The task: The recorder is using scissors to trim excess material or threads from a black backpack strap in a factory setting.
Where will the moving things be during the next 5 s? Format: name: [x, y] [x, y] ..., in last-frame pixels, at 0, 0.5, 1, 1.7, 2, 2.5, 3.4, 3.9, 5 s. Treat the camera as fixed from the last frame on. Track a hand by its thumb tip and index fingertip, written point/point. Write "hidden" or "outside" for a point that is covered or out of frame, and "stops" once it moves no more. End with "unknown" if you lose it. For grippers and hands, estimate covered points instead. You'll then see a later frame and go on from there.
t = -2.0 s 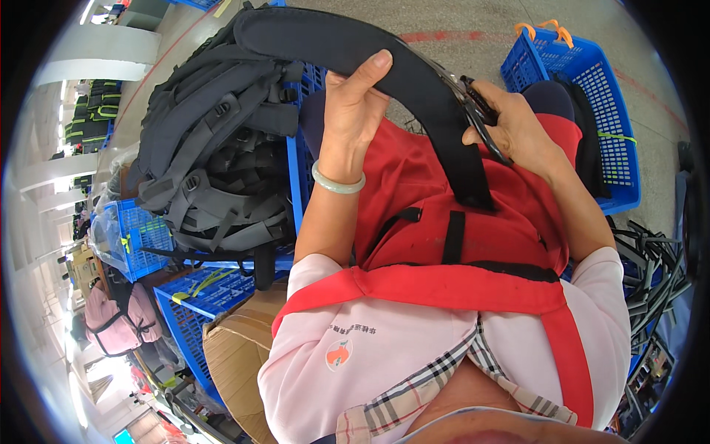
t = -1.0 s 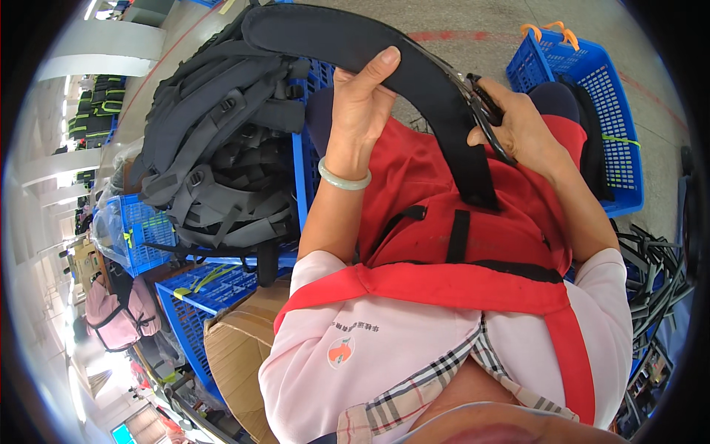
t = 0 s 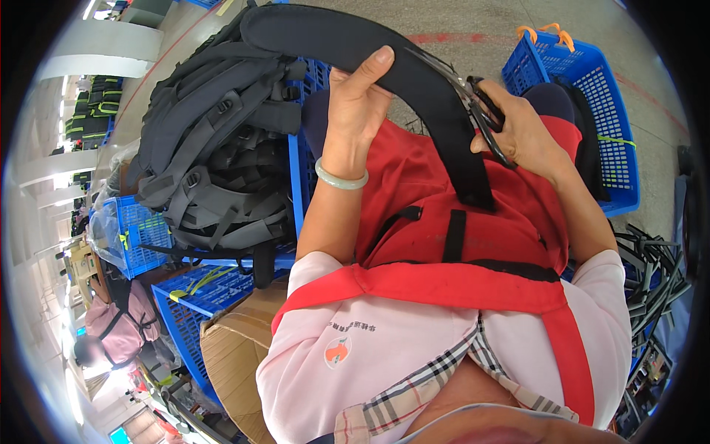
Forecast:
black padded backpack strap: [397, 67] [404, 62] [405, 53] [408, 58] [408, 58] [415, 57] [402, 169] [386, 161] [402, 169]
black-handled metal scissors: [469, 98] [472, 100] [478, 88] [475, 74] [472, 70] [471, 63] [492, 65] [458, 115] [474, 120]
left hand: [386, 57]/[377, 38] [402, 62]/[389, 43] [419, 66]/[408, 46] [404, 54]/[394, 33] [391, 49]/[381, 28] [392, 37]/[380, 19] [434, 111]/[420, 78] [394, 82]/[394, 74] [430, 96]/[432, 91]
right hand: [464, 141]/[478, 101] [464, 139]/[479, 110] [470, 126]/[487, 98] [467, 119]/[483, 79] [465, 115]/[487, 82] [458, 96]/[471, 56] [460, 86]/[472, 82] [447, 157]/[460, 125] [468, 158]/[480, 138]

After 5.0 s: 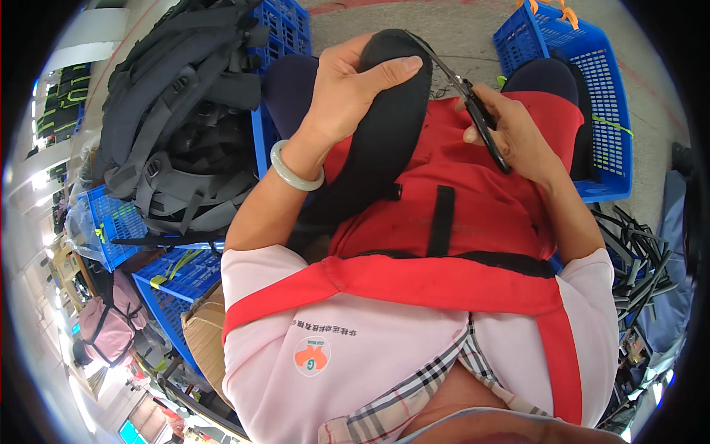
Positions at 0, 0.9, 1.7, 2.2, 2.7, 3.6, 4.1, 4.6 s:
black padded backpack strap: [377, 153] [398, 170] [416, 181] [412, 187] [412, 184] [425, 140] [351, 131] [331, 112]
black-handled metal scissors: [466, 93] [509, 108] [542, 117] [538, 101] [534, 103] [515, 60] [523, 53] [519, 52]
left hand: [414, 66]/[417, 58] [461, 110]/[465, 103] [489, 151]/[490, 136] [490, 155]/[499, 136] [492, 149]/[492, 139] [446, 126]/[468, 112] [472, 142]/[478, 124] [485, 120]/[491, 109]
right hand: [457, 138]/[471, 114] [507, 165]/[518, 120] [551, 166]/[560, 133] [554, 127]/[546, 70] [549, 132]/[547, 86] [482, 96]/[483, 85] [477, 91]/[461, 64] [483, 89]/[469, 68]

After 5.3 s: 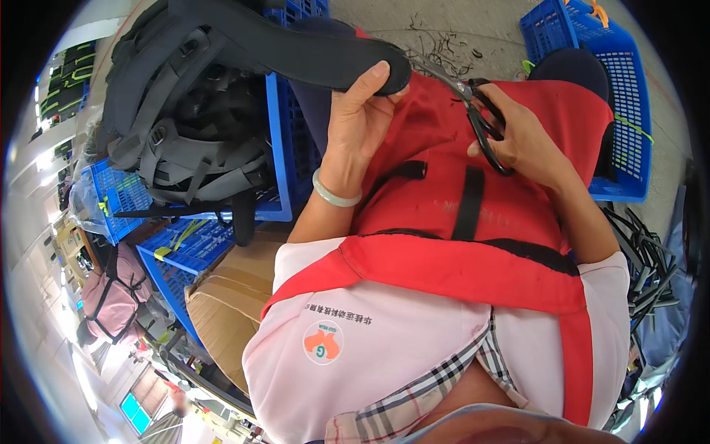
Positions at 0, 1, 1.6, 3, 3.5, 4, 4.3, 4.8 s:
black padded backpack strap: [291, 51] [290, 63] [307, 64] [329, 56] [333, 54] [340, 49] stops
black-handled metal scissors: [466, 94] [457, 99] [453, 91] [439, 91] [445, 93] [443, 86] [438, 85] [449, 91]
left hand: [381, 68]/[374, 53] [384, 82]/[372, 66] [391, 97]/[384, 75] [379, 79]/[373, 68] [377, 81]/[373, 64] [375, 69]/[368, 52] [378, 74]/[374, 57] [380, 73]/[371, 55]
right hand: [465, 151]/[478, 100] [453, 144]/[468, 118] [453, 134]/[477, 110] [436, 144]/[453, 101] [447, 138]/[458, 104] [451, 121]/[456, 90] [450, 117]/[449, 85] [455, 136]/[465, 89]

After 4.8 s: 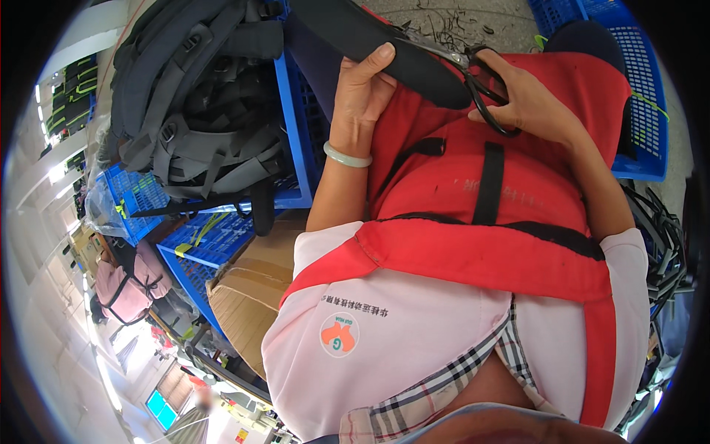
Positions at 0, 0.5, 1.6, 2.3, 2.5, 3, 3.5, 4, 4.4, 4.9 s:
black padded backpack strap: [346, 29] [342, 27] [358, 20] outside [541, 72] [630, 82] hidden hidden hidden hidden
black padded backpack strap: hidden hidden hidden hidden hidden hidden hidden [162, 9] outside outside
black-handled metal scissors: [464, 64] [456, 65] [449, 61] [534, 4] [573, 31] [659, 104] [607, 96] [600, 7] [589, 6] [461, 48]
left hand: [391, 49]/[379, 32] [396, 55]/[387, 34] [404, 50]/[399, 37] [421, 66]/[421, 52] [483, 146]/[485, 126] outside [472, 23]/[475, 23] [218, 1]/outside outside [418, 48]/[407, 27]
right hand: [474, 110]/[480, 62] [466, 100]/[471, 70] [457, 86]/[458, 62] [532, 30]/[549, 14] [581, 65]/[583, 36] [654, 84]/[653, 94] [614, 86]/[606, 80] [591, 11]/[597, 12] [584, 17]/[595, 14] [467, 62]/[470, 39]

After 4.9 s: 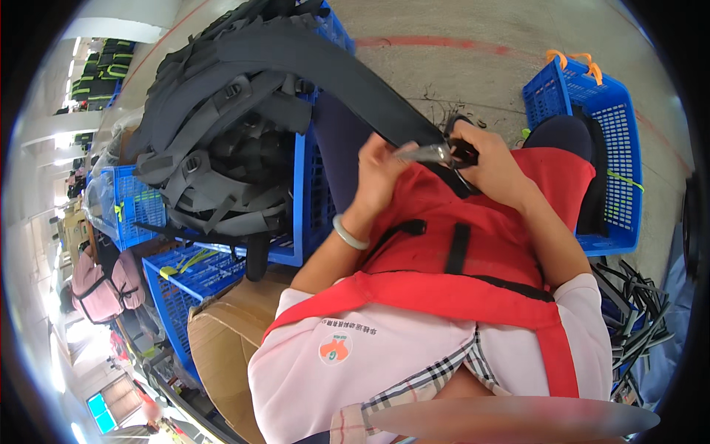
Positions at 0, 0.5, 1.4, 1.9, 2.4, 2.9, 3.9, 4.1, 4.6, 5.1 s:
black padded backpack strap: [349, 80] [347, 99] [369, 91] [372, 94] [373, 97] [371, 90] [374, 95] [381, 100] [382, 101] [390, 104]
black-handled metal scissors: [446, 153] [459, 176] [447, 129] [451, 136] [451, 140] [453, 124] [460, 133] [459, 140] [459, 137] [466, 137]
left hand: [413, 149]/[408, 130] [361, 103]/[355, 92] [398, 110]/[394, 98] [398, 111]/[396, 101] [398, 114]/[394, 102] [394, 103]/[382, 82] [388, 97]/[378, 83] [388, 105]/[381, 84] [395, 109]/[390, 90] [415, 117]/[408, 99]
right hand: [448, 166]/[454, 146] [456, 192]/[469, 175] [436, 179]/[454, 123] [439, 176]/[453, 142] [436, 183]/[452, 140] [440, 177]/[458, 127] [448, 194]/[468, 128] [445, 191]/[463, 128] [444, 181]/[464, 141] [450, 169]/[472, 141]

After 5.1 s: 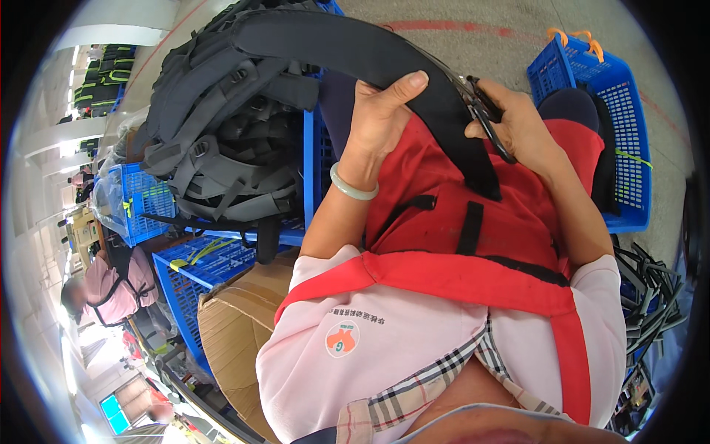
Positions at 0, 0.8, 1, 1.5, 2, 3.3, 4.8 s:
black padded backpack strap: [395, 62] [394, 54] [394, 55] [401, 55] [412, 63] [421, 149] [407, 143]
black-handled metal scissors: [473, 102] [477, 90] [469, 83] [478, 84] [478, 74] [510, 56] [449, 107]
left hand: [421, 79]/[413, 62] [409, 60]/[397, 45] [406, 61]/[397, 45] [415, 66]/[406, 44] [402, 47]/[393, 34] [450, 91]/[453, 79] [404, 60]/[401, 52]
right hand: [460, 133]/[479, 106] [470, 131]/[480, 90] [467, 131]/[480, 87] [467, 121]/[480, 90] [465, 117]/[481, 73] [474, 65]/[478, 70] [432, 157]/[449, 121]

